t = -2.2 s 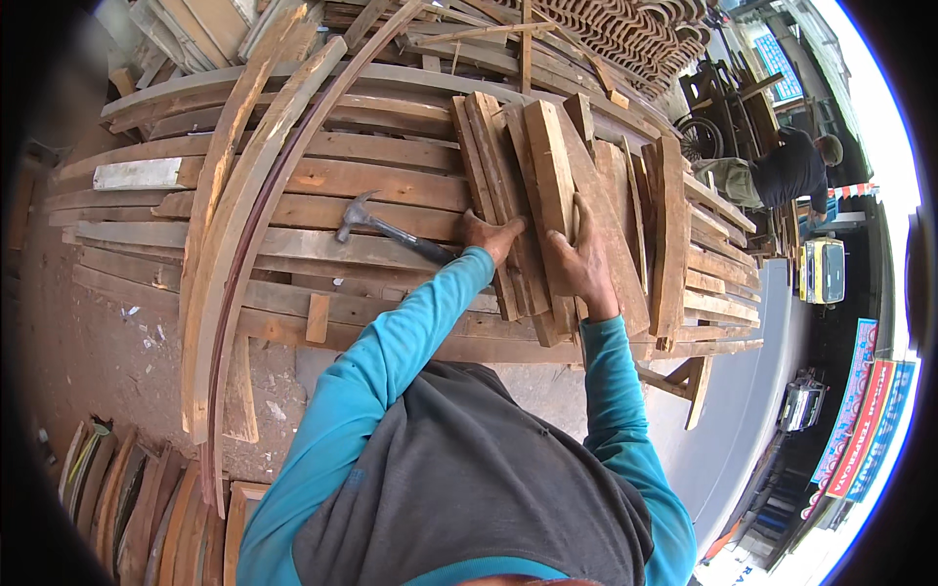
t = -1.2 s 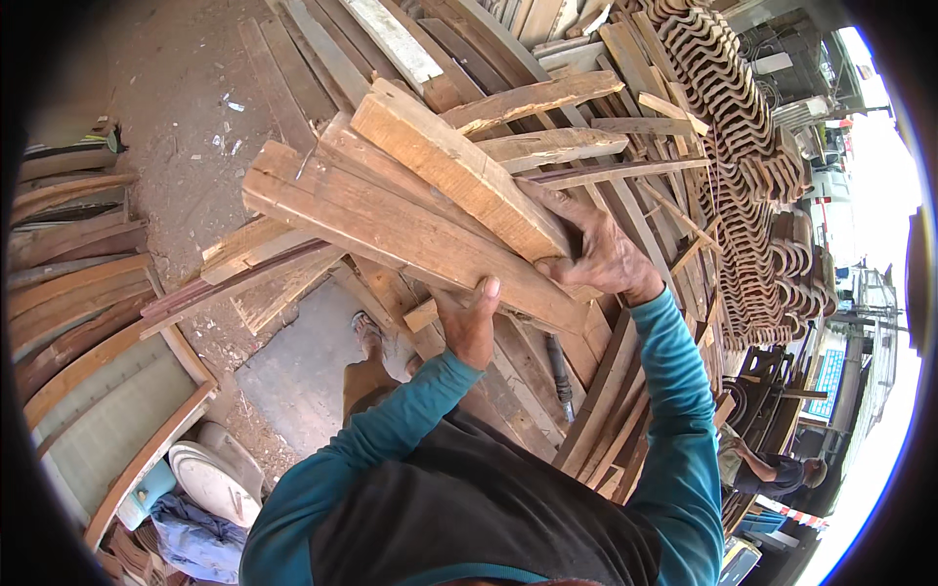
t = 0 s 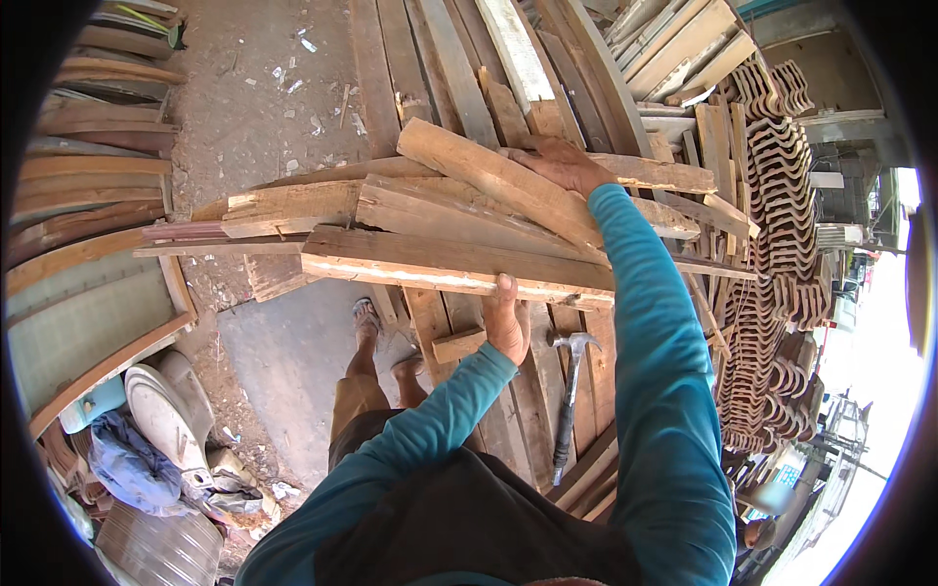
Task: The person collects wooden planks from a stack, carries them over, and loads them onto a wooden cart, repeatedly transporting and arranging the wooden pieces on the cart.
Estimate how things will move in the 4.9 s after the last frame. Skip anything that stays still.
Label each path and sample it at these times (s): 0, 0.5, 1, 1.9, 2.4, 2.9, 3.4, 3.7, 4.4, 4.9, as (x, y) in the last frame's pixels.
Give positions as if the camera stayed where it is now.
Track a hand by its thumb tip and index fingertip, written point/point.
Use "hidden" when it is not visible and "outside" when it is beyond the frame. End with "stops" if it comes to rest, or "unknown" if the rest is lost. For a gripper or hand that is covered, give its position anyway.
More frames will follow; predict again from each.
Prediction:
bundle of short wooden planks: (469, 231) (475, 231) (471, 240) (440, 259) (432, 257) (426, 250) (425, 262) (407, 255) (293, 272) outside
bundle of long weathered planks: (586, 190) (499, 178) (471, 179) (458, 213) (481, 220) (484, 216) (463, 220) (475, 234) (405, 323) outside
left hand: (496, 280)/(499, 254) (482, 278)/(495, 250) (485, 287)/(498, 257) (452, 296)/(461, 270) (417, 312)/(441, 272) (382, 308)/(429, 267) (397, 308)/(448, 270) (370, 308)/(429, 265) (239, 315)/(298, 254) outside/(331, 522)
right hand: (503, 152)/(527, 148) (492, 169)/(534, 164) (489, 186)/(524, 173) (500, 237)/(523, 212) (508, 223)/(525, 226) (486, 254)/(514, 240) (500, 226)/(507, 244) (456, 264)/(484, 247) (307, 321)/(380, 258) unknown

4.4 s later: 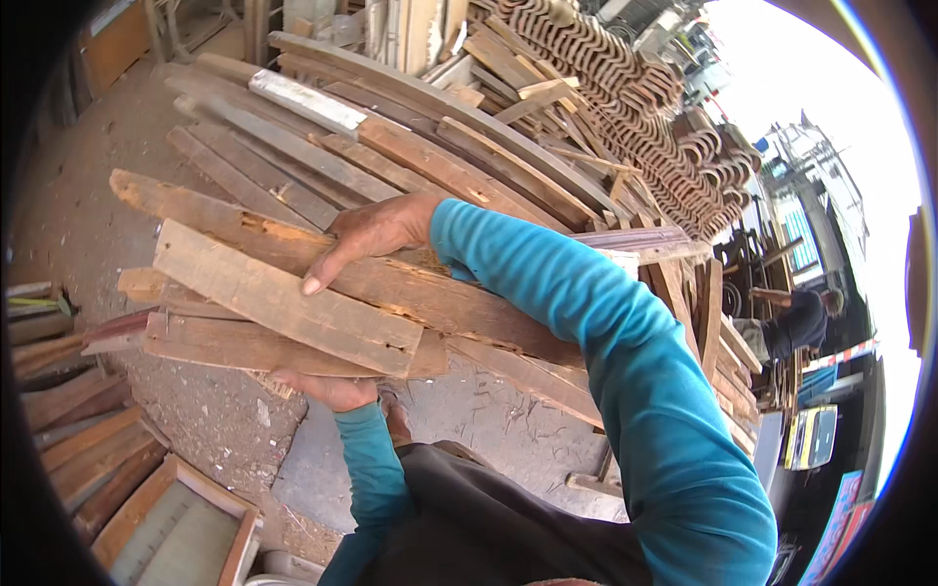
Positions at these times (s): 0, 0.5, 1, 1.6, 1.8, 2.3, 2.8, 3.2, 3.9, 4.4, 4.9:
bundle of short wooden planks: (286, 315) (522, 480) (710, 580) outside outside outside (743, 562) (761, 536) (786, 472) (796, 445) (806, 426)
bundle of long weathered planks: (381, 293) (621, 393) (692, 542) outside outside outside (757, 544) (770, 520) (797, 445) (805, 419) (799, 429)
left hand: (270, 379)/(282, 325) (411, 548)/(412, 375) outside/(669, 561) outside outside outside (742, 566)/(733, 567) (761, 537)/(751, 540) (785, 477)/(779, 475) (797, 449)/(791, 447) (811, 426)/(803, 423)
right hand: (312, 297)/(333, 266) (704, 536)/(597, 383) outside outside outside outside (737, 585)/(731, 580) (760, 554)/(753, 551) (789, 489)/(783, 483) (797, 461)/(792, 456) (809, 436)/(803, 431)

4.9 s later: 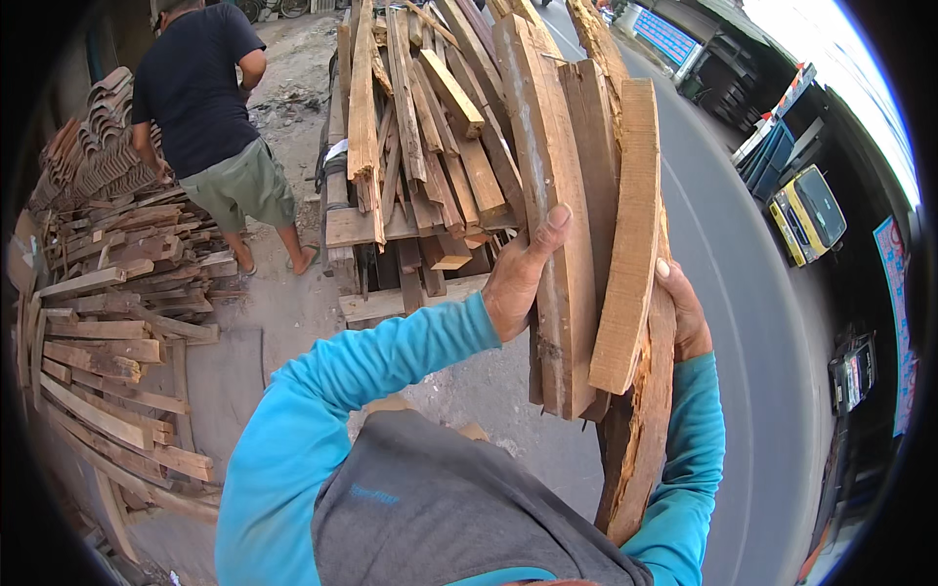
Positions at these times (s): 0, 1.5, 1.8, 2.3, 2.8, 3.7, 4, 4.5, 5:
bundle of long weathered planks: (638, 249) (481, 130) stops
short pale wooden block: hidden (400, 38) (412, 42) (416, 46) (432, 135) (401, 166) (387, 116) hidden hidden
flat brown wooden plank: hidden hidden hidden hidden (396, 50) (385, 66) (405, 111) (397, 171) (397, 179)
left hand: (555, 211)/(573, 222) (408, 84)/(401, 54) (388, 65)/(380, 43) (415, 59)/(406, 45) (402, 149)/(383, 152) (367, 66)/(362, 65) (409, 180)/(397, 139) (392, 98)/(382, 86) (410, 98)/(400, 76)
right hand: (662, 262)/(623, 253) (438, 210)/(457, 157) (471, 210)/(471, 170) (465, 199)/(473, 160) (419, 195)/(444, 165) (411, 205)/(432, 189) (398, 127)/(421, 125) (418, 230)/(422, 197) (422, 230)/(425, 216)

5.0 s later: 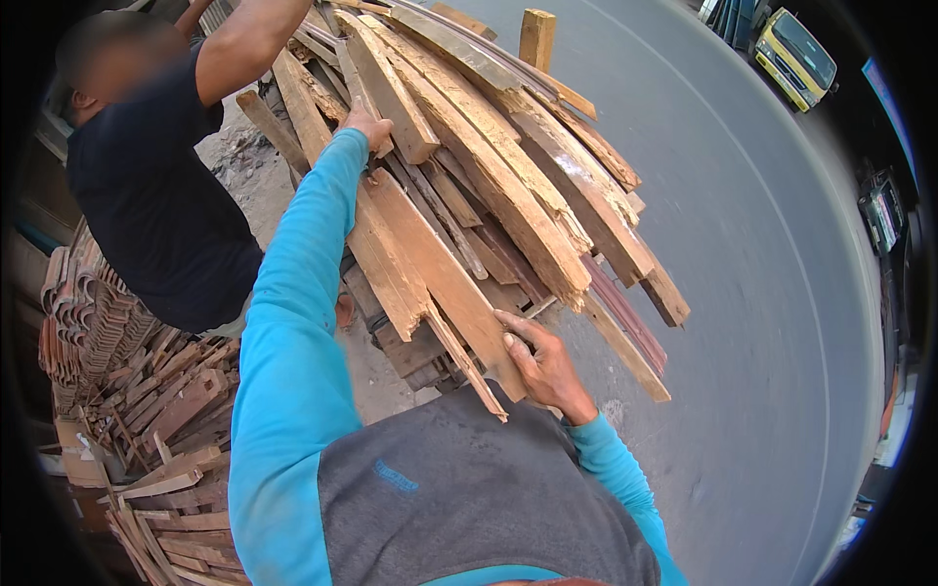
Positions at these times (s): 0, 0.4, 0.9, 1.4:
flat brown wooden plank: (444, 281) (448, 277) (441, 266) (440, 260)
narrow wooden slat: (359, 95) (345, 132) (372, 239) (497, 270)
left hand: (384, 122)/(353, 98) (334, 136)/(342, 115) (385, 273)/(360, 214) (424, 180)/(397, 152)
right hand: (511, 340)/(501, 311) (516, 323)/(504, 302) (470, 270)/(457, 235) (531, 345)/(539, 265)

